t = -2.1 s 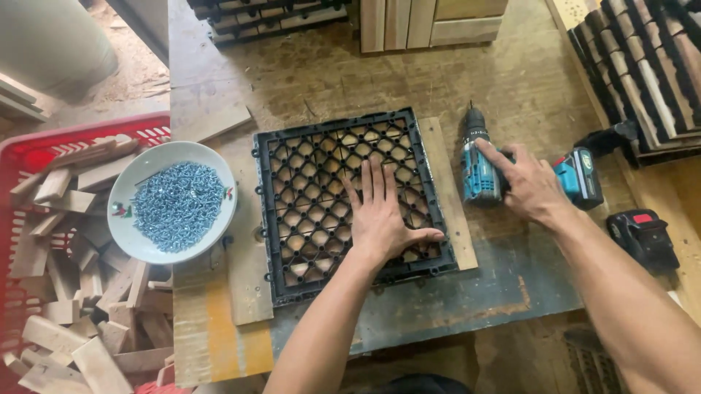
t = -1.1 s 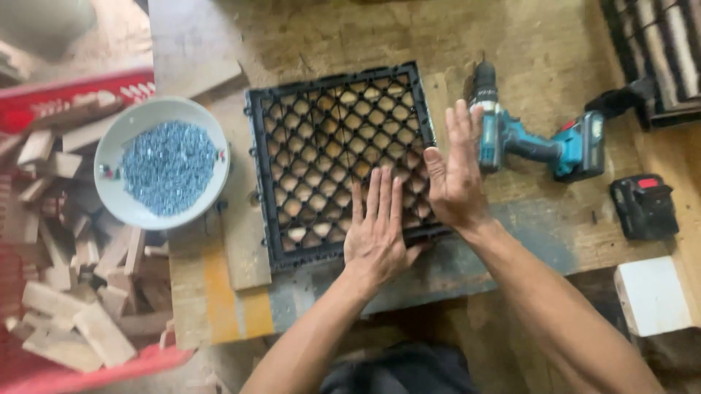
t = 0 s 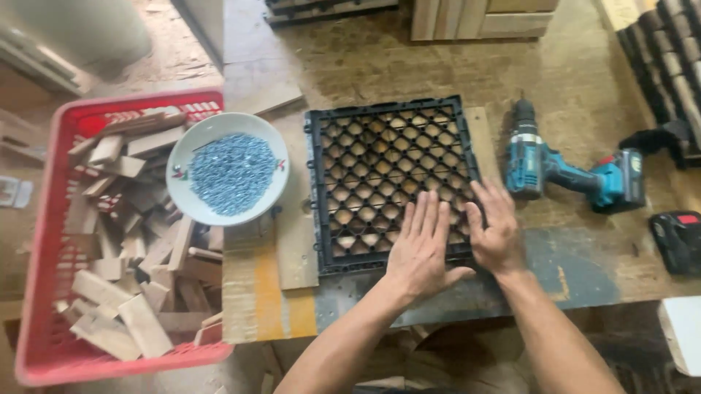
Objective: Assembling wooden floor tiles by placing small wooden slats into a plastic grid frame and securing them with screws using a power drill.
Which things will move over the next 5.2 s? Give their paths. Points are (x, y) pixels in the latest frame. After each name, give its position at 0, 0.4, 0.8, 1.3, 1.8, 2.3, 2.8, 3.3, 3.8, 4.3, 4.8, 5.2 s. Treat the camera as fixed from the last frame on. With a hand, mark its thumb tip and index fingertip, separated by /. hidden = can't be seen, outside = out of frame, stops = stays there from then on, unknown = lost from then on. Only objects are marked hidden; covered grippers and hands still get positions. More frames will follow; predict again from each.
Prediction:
teal cordless drill: (563, 173) (563, 173) (556, 175) (605, 200) (571, 267) (593, 277) (635, 225) (570, 165) (544, 154) (570, 156) (600, 234) (574, 259)
small metal screw: hidden hidden hidden hidden (441, 202) (456, 215) (485, 200) hidden hidden hidden hidden hidden
left hand: (466, 271)/(441, 206) (245, 189)/(237, 187) (220, 190)/(220, 184) (200, 188)/(196, 184) (421, 196)/(428, 197) (450, 213)/(451, 213) (460, 232)/(427, 172) (459, 224)/(427, 165) (430, 204)/(404, 157) (238, 182)/(232, 186) (333, 174)/(343, 175) (419, 192)/(424, 194)
right hand: (466, 209)/(470, 188) (452, 207)/(458, 184) (547, 200)/(548, 145) (578, 215)/(595, 166) (538, 294)/(536, 273) (583, 288)/(597, 241) (594, 250)/(627, 208) (559, 198)/(565, 192) (545, 187)/(536, 170) (573, 193)/(565, 154) (549, 255)/(563, 255) (531, 272)/(536, 247)

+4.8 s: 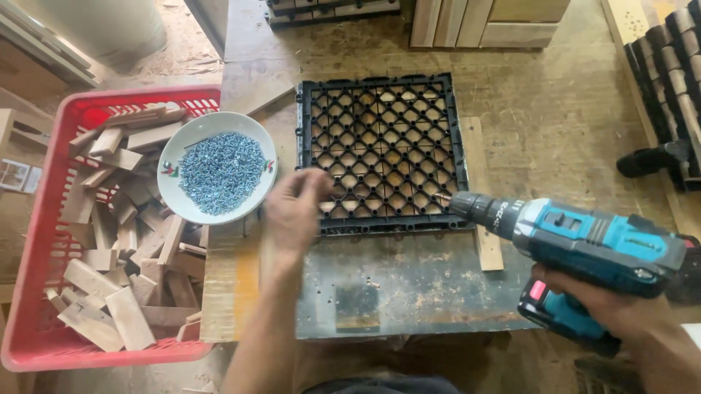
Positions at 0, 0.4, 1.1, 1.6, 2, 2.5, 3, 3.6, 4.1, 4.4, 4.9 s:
teal cordless drill: (586, 252) (559, 275) (573, 276) (551, 197) (523, 179) (507, 163) (526, 184) (542, 257) (524, 271) (518, 255) (496, 202)
small metal screw: hidden (420, 208) (422, 215) (430, 197) (427, 197) hidden hidden hidden hidden hidden hidden
small metal screw: hidden hidden hidden hidden hidden hidden hidden (356, 199) (385, 218) (394, 211) (388, 209)
left hand: (319, 174)/(329, 175) (406, 197)/(411, 199) (412, 208)/(424, 209) (435, 230)/(384, 177) (435, 227)/(385, 179) (414, 223)/(373, 178) (229, 176)/(225, 177) (346, 199)/(348, 193) (372, 207)/(383, 213) (381, 201)/(400, 214) (404, 225)/(366, 179)
right hand: (533, 269)/(547, 271) (514, 286)/(522, 260) (525, 278)/(539, 231) (527, 234)/(538, 228) (511, 214)/(507, 192) (511, 197)/(495, 177) (516, 221)/(520, 178) (506, 259)/(501, 263) (496, 302)/(503, 251) (490, 281)/(500, 233) (462, 221)/(464, 218)

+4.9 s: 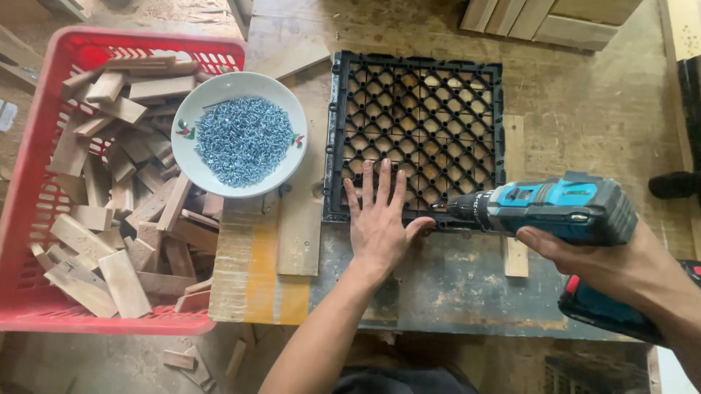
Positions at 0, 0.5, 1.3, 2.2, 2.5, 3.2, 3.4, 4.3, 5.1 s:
teal cordless drill: (561, 214) (521, 176) (594, 260) (536, 299) (556, 253) (492, 186) (488, 174) (508, 246) (439, 189)
small metal screw: hidden hidden hidden hidden hidden hidden hidden (364, 210) (339, 201)
left hand: (434, 221)/(402, 167) (406, 197)/(385, 167) (254, 150)/(248, 145) (391, 207)/(401, 211) (379, 207)/(412, 213) (270, 162)/(255, 155) (259, 154)/(253, 155) (349, 204)/(361, 205) (274, 163)/(261, 155)
right hand: (519, 229)/(518, 226) (484, 209)/(494, 183) (547, 266)/(576, 250) (482, 277)/(499, 228) (514, 271)/(552, 236) (457, 219)/(467, 188) (456, 209)/(463, 174) (470, 268)/(480, 236) (412, 222)/(426, 183)

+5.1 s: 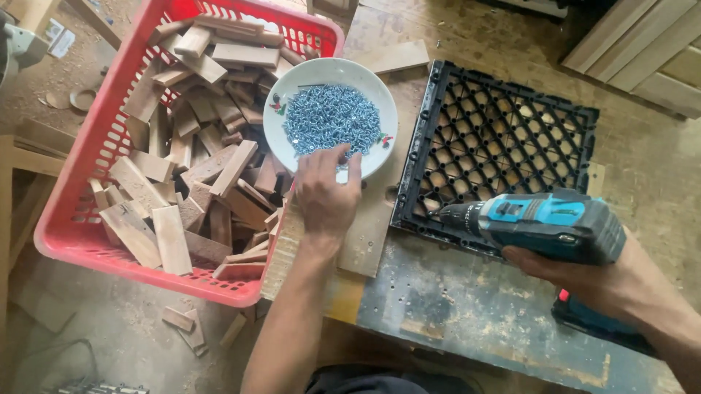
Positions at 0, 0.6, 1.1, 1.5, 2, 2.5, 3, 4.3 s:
teal cordless drill: (545, 228) (504, 223) (604, 235) (584, 242) (576, 204) (532, 150) (503, 133) (591, 158)
small metal screw: hidden hidden hidden (433, 182) (431, 171) (425, 165) hidden hidden
left hand: (360, 158)/(349, 147) (338, 135)/(331, 136) (350, 142)/(356, 134) (421, 175)/(433, 178) (415, 175)/(428, 182) (358, 144)/(344, 132) (338, 131)/(333, 128) (427, 151)/(445, 163)
right hand: (511, 254)/(525, 216) (496, 259)/(483, 199) (552, 245)/(572, 246) (542, 258)/(561, 227) (537, 230)/(551, 184) (500, 186)/(502, 146) (482, 177)/(482, 146) (546, 183)/(559, 153)

